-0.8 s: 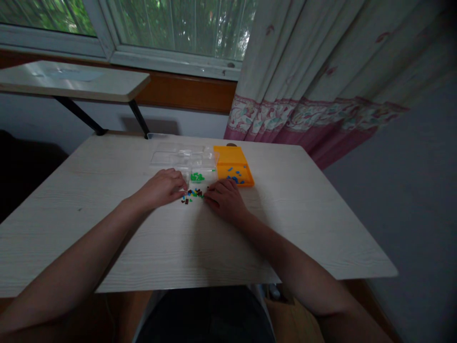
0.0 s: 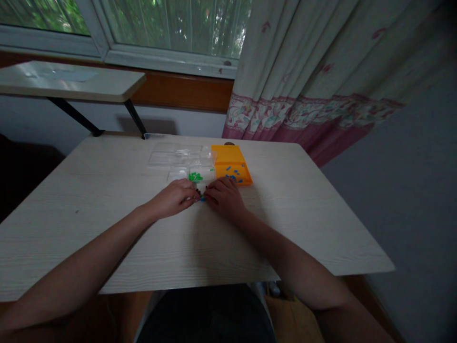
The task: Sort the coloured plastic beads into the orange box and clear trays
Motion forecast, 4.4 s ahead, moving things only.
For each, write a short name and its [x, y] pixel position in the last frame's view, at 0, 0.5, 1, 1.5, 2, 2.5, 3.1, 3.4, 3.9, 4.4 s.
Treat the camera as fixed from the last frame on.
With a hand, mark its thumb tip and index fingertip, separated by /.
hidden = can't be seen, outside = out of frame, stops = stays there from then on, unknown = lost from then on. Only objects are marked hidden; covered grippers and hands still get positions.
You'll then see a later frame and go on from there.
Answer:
blue bead: [202, 199] [204, 200] [203, 198] [228, 176] hidden hidden hidden hidden hidden hidden
green bead: hidden [198, 195] [199, 195] [194, 173] hidden hidden hidden hidden hidden hidden
left hand: [197, 200]/[199, 201] [199, 198]/[203, 194] [200, 198]/[201, 197] [191, 173]/[193, 171] [190, 175]/[193, 173] [196, 194]/[199, 186] [196, 200]/[193, 192] [195, 199]/[194, 192] [197, 200]/[197, 196] [198, 196]/[196, 194]
right hand: [206, 196]/[205, 195] [205, 200]/[205, 198] [207, 199]/[205, 198] [230, 173]/[230, 175] [235, 171]/[232, 173] [231, 173]/[230, 176] [228, 176]/[228, 178] stops

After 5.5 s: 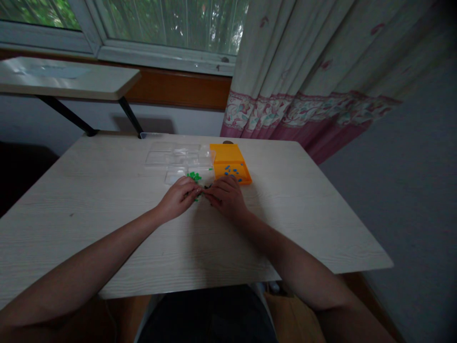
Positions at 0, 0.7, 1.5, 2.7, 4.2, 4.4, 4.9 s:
green bead: [196, 199] [196, 199] hidden hidden [200, 197] [201, 196] [190, 173]
left hand: [201, 191]/[201, 195] [195, 195]/[195, 193] [198, 199]/[195, 197] [192, 185]/[194, 186] [201, 198]/[200, 195] [201, 197]/[199, 197] [189, 172]/[190, 172]
right hand: [205, 195]/[203, 193] [221, 176]/[220, 176] [216, 176]/[213, 172] [217, 175]/[216, 175] [215, 177]/[214, 177] stops

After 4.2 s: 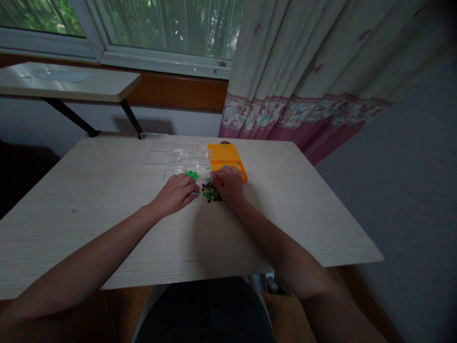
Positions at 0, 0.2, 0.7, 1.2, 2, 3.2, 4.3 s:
green bead: [198, 194] [199, 194] [188, 171] hidden hidden hidden hidden
left hand: [199, 196]/[198, 193] [198, 194]/[196, 195] [187, 170]/[189, 171] [184, 202]/[183, 194] [190, 200]/[187, 199] [185, 194]/[189, 191] [192, 194]/[189, 195]
right hand: [213, 176]/[211, 175] [213, 176]/[211, 175] [212, 177]/[210, 176] [212, 178]/[210, 177] [213, 177]/[211, 177] [213, 192]/[210, 191] [211, 192]/[210, 191]

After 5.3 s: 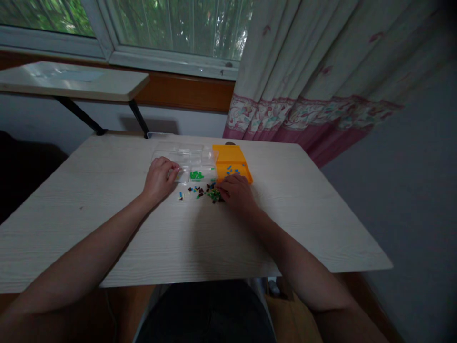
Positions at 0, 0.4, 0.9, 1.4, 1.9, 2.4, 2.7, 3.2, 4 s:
yellow bead: hidden hidden hidden hidden hidden [203, 191] [197, 185] [181, 170] hidden
left hand: [179, 169]/[178, 170] [188, 175]/[188, 175] [195, 182]/[195, 180] [196, 183]/[196, 180] [196, 185]/[198, 181] [201, 193]/[203, 189] [197, 187]/[197, 184] [179, 169]/[178, 168] [184, 173]/[185, 169]
right hand: [218, 188]/[216, 187] [217, 189]/[216, 188] [218, 188]/[216, 188] [217, 188]/[216, 188] [214, 190]/[214, 190] [209, 192]/[206, 190] [213, 188]/[209, 186] [209, 191]/[210, 191] [212, 190]/[212, 190]

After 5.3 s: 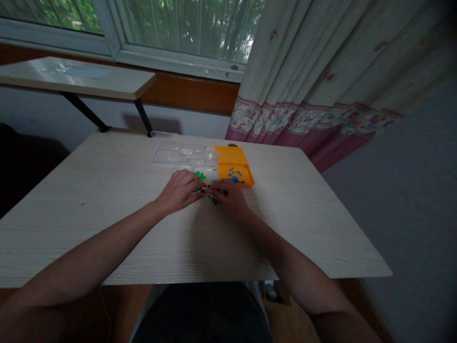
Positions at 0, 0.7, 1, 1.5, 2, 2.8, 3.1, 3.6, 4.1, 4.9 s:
yellow bead: [206, 190] [203, 187] [188, 171] hidden hidden hidden hidden hidden hidden hidden
yellow bead: hidden hidden hidden hidden hidden [197, 189] [197, 187] [185, 174] hidden hidden
left hand: [204, 195]/[205, 186] [199, 191]/[200, 187] [186, 173]/[186, 170] [182, 170]/[181, 169] [198, 195]/[196, 186] [198, 190]/[196, 188] [197, 188]/[196, 187] [186, 174]/[184, 173] [177, 169]/[174, 168] [188, 176]/[187, 175]
right hand: [209, 190]/[207, 190] [208, 191]/[201, 189] [216, 187]/[211, 184] [221, 185]/[215, 182] [221, 184]/[217, 182] [220, 184]/[216, 182] [224, 186]/[223, 186] [221, 194]/[218, 193] [220, 193]/[219, 193] [216, 189]/[214, 190]

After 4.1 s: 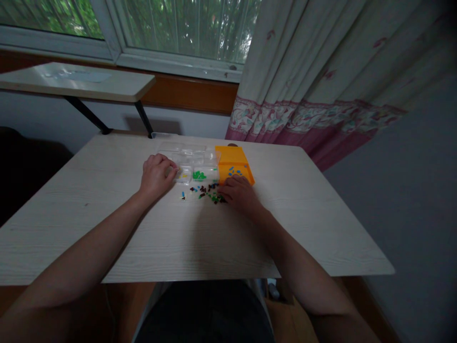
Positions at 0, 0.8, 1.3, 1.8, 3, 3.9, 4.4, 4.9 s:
yellow bead: hidden hidden [209, 193] [206, 189] [183, 172] hidden hidden hidden
yellow bead: hidden hidden hidden hidden hidden hidden [207, 196] [202, 187]
left hand: [177, 169]/[175, 168] [189, 176]/[188, 175] [207, 198]/[207, 189] [203, 190]/[201, 187] [182, 170]/[183, 169] [190, 178]/[192, 175] [205, 200]/[209, 194] [198, 190]/[199, 187]
right hand: [220, 192]/[219, 192] [216, 189]/[214, 189] [207, 193]/[206, 196] [210, 191]/[208, 199] [235, 193]/[234, 196] [227, 195]/[226, 196] [213, 199]/[213, 201] [216, 192]/[214, 193]

